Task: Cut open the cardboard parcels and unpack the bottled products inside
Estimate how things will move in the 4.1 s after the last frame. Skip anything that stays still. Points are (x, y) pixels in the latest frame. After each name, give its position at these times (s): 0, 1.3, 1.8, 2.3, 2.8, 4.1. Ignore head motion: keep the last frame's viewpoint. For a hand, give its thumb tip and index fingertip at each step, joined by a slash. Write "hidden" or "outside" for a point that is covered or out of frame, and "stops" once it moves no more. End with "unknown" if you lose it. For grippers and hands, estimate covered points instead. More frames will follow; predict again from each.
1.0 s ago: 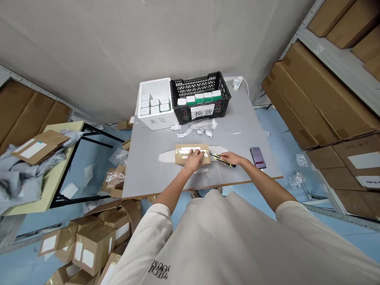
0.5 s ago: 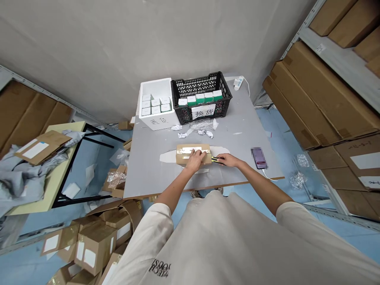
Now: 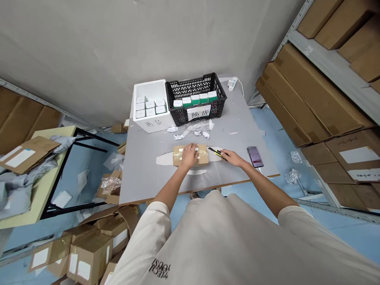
small taped cardboard parcel: (191, 155) (191, 155) (192, 157) (202, 159) (201, 155) (198, 149)
yellow and black utility knife: (219, 154) (222, 151) (211, 150) (218, 152) (219, 156) (198, 146)
left hand: (197, 153)/(197, 146) (195, 160)/(192, 150) (185, 165)/(178, 153) (189, 155)/(185, 152) (192, 171)/(186, 161) (189, 163)/(191, 152)
right hand: (221, 154)/(218, 154) (223, 155)/(222, 151) (210, 154)/(210, 151) (217, 153)/(218, 151) (218, 157)/(219, 156) (199, 146)/(199, 148)

